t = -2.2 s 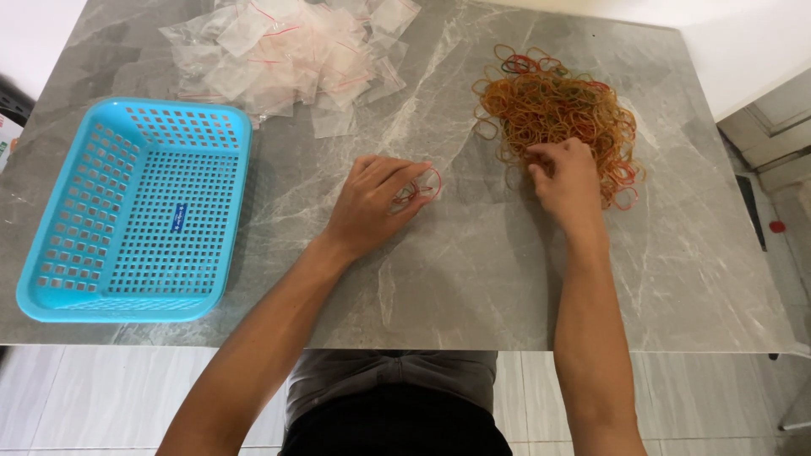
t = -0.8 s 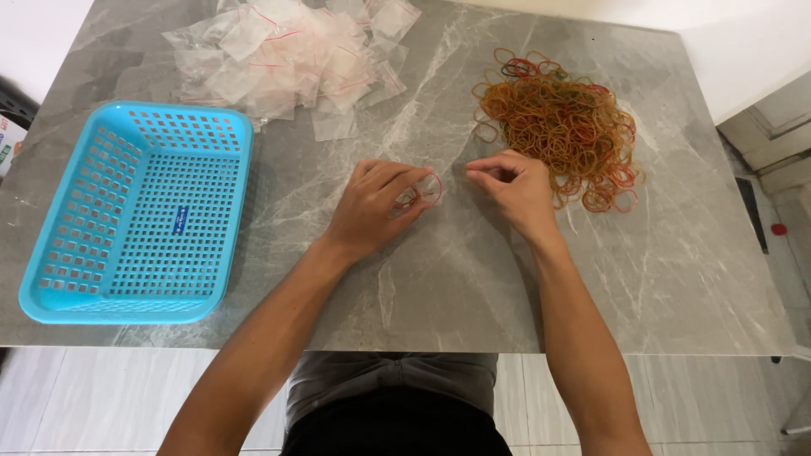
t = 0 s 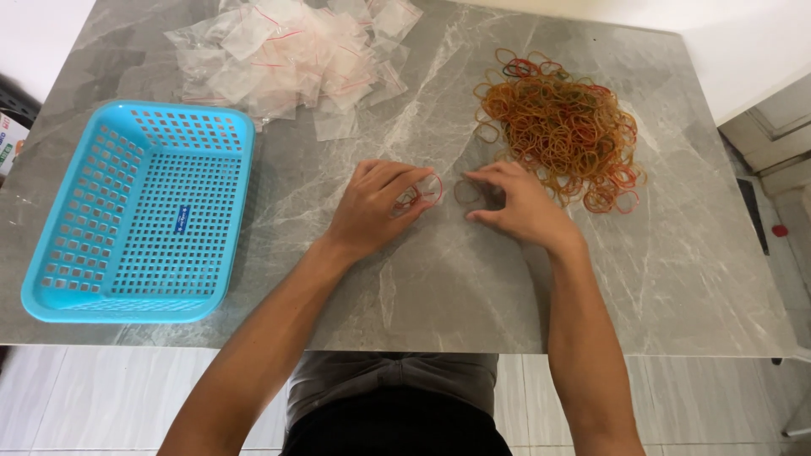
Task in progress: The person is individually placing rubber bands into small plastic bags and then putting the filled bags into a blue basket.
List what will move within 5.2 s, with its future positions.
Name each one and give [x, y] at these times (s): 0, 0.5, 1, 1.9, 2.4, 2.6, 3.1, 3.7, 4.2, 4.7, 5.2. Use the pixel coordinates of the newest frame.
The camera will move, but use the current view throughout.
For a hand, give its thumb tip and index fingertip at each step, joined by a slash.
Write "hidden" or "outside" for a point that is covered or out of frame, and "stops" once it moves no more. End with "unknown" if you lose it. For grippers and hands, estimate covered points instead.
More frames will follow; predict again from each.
yellow-brown rubber band: [466, 191] [458, 193] [455, 182] [423, 193] hidden hidden hidden hidden hidden hidden hidden
left hand: [430, 202]/[432, 170] [431, 203]/[433, 171] [431, 203]/[434, 171] [427, 204]/[433, 173] [424, 201]/[430, 172] [425, 201]/[431, 173] [429, 203]/[432, 171] [434, 209]/[431, 161] [436, 208]/[428, 160] [426, 183]/[427, 168] [438, 210]/[429, 154]
right hand: [472, 217]/[467, 176] [467, 197]/[469, 193] [465, 179]/[468, 172] [431, 196]/[420, 209] [428, 198]/[416, 203] [427, 199]/[417, 211] [418, 208]/[407, 200] [441, 180]/[432, 195] [437, 192]/[433, 193] [445, 186]/[449, 180] [449, 176]/[437, 175]

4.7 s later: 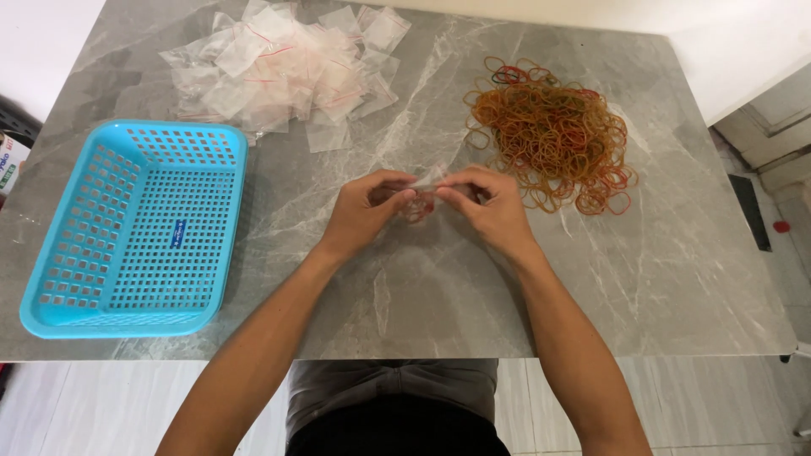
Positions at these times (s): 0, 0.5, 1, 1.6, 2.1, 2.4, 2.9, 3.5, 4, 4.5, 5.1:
small clear zip bag: [421, 199] [410, 198] [405, 193] [405, 189] [399, 193] [400, 192] [403, 193] [405, 193] [409, 196] [407, 204] [404, 206]
yellow-brown rubber band: hidden hidden hidden hidden hidden hidden [533, 193] [534, 176] [435, 188] [414, 201] hidden
left hand: [417, 191]/[418, 177] [430, 217]/[418, 162] [416, 205]/[415, 167] [414, 198]/[410, 166] [418, 208]/[410, 156] [414, 208]/[405, 159] [419, 211]/[409, 160] [415, 209]/[411, 162] [416, 210]/[418, 171] [415, 214]/[424, 179] [415, 210]/[423, 181]
right hand: [436, 194]/[439, 187] [439, 184]/[427, 183] [431, 193]/[418, 185] [429, 199]/[431, 169] [420, 209]/[423, 181] [453, 179]/[453, 163] [530, 194]/[533, 179] [535, 175]/[532, 166] [446, 188]/[443, 184] [428, 209]/[412, 200] [400, 215]/[406, 214]

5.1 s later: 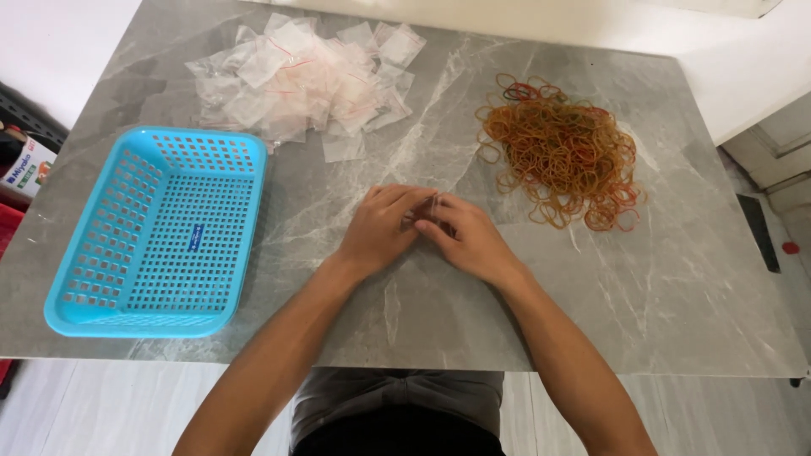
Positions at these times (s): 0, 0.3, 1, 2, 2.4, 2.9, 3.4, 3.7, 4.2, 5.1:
left hand: [426, 220]/[435, 192] [426, 218]/[435, 191] [435, 231]/[438, 191] [433, 208]/[425, 196] [428, 204]/[426, 201] [431, 208]/[428, 202] [430, 202]/[431, 201] [417, 196]/[416, 197] [417, 198]/[412, 200] [422, 198]/[420, 197]
right hand: [413, 224]/[419, 224] [426, 212]/[428, 212] [433, 212]/[426, 205] [439, 205]/[440, 203] [436, 207]/[439, 207] [435, 210]/[437, 205] [435, 208]/[437, 202] [417, 228]/[421, 217] [433, 199]/[429, 195] [437, 200]/[440, 200]

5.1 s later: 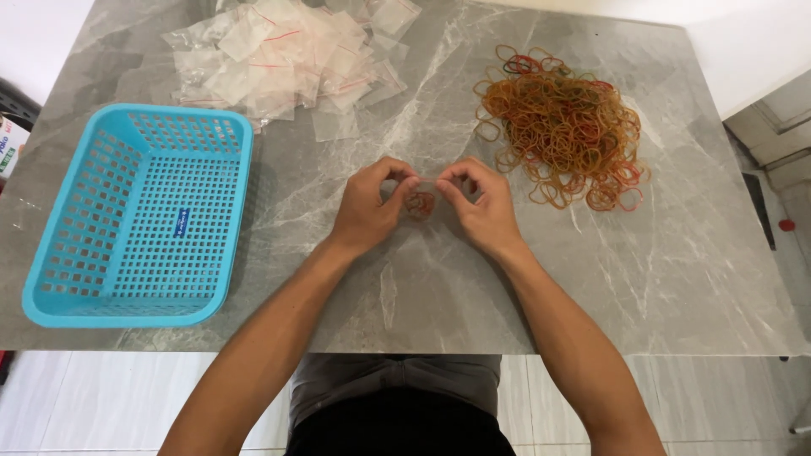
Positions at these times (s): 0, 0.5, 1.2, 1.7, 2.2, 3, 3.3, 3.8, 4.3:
small clear zip bag: [422, 201] [422, 210] [422, 198] [418, 196] [419, 203] [420, 199] [397, 183] [385, 178] [167, 178]
left hand: [418, 178]/[416, 177] [425, 187]/[422, 186] [423, 177]/[418, 182] [424, 174]/[412, 192] [421, 173]/[411, 194] [408, 170]/[405, 200] [379, 146]/[386, 178] [330, 131]/[341, 157] [345, 147]/[350, 166]
right hand: [434, 181]/[437, 181] [424, 191]/[428, 190] [431, 180]/[426, 188] [409, 199]/[410, 190] [412, 200]/[414, 196] [436, 170]/[431, 178] [444, 130]/[439, 135] [392, 156]/[390, 156] [181, 147]/[180, 138]

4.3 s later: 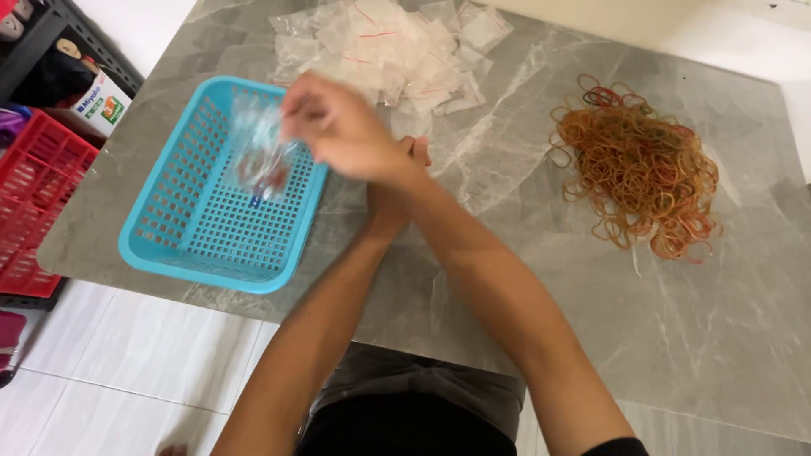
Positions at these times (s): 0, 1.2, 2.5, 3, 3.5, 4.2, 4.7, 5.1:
small clear zip bag: [262, 152] [242, 223] stops
small clear zip bag: hidden [462, 187] [477, 190] [478, 189] [483, 194] [478, 197] [478, 195] [476, 188]
left hand: [419, 149]/[419, 169] [466, 169]/[453, 190] [492, 186]/[480, 183] [470, 188]/[466, 194] [482, 204]/[473, 199] [483, 214]/[500, 172] [490, 210]/[503, 173] [488, 201]/[496, 166]
right hand: [283, 126]/[285, 117] [625, 167]/[625, 163] [470, 191]/[478, 188] [485, 184]/[501, 175] [497, 189]/[499, 178] [492, 191]/[497, 182] [496, 186]/[500, 182] [606, 181]/[615, 179]

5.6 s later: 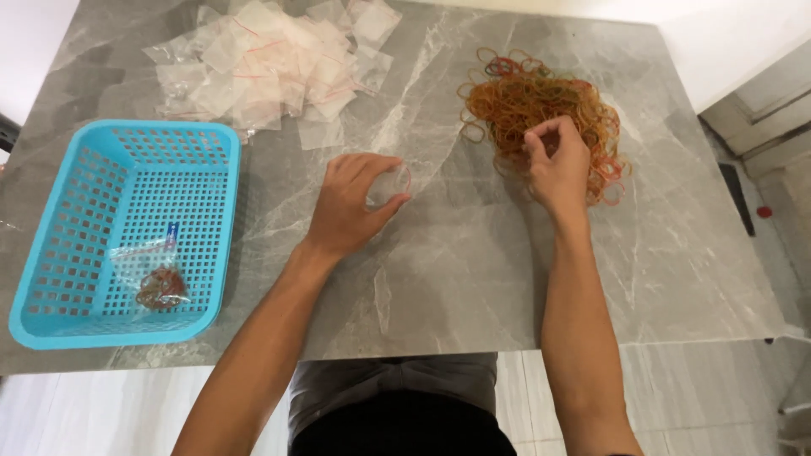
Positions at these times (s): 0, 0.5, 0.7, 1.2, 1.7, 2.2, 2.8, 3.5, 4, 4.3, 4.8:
yellow-brown rubber band: [525, 147] [426, 172] [405, 185] [396, 194] [393, 188] [385, 190] [387, 192] [386, 194] stops
yellow-brown rubber band: hidden hidden hidden hidden hidden hidden [520, 154] [528, 142] [456, 164] [414, 180] [398, 194]
yellow-brown rubber band: hidden hidden hidden hidden hidden [505, 164] [509, 170] [491, 193] stops
right hand: [533, 133]/[536, 137] [435, 164]/[435, 162] [408, 183]/[410, 176] [410, 185]/[401, 212] [417, 184]/[386, 189] [523, 162]/[517, 153] [527, 155]/[529, 149] [533, 134]/[534, 130] [461, 164]/[461, 155] [423, 176]/[422, 171] [418, 198]/[397, 196]

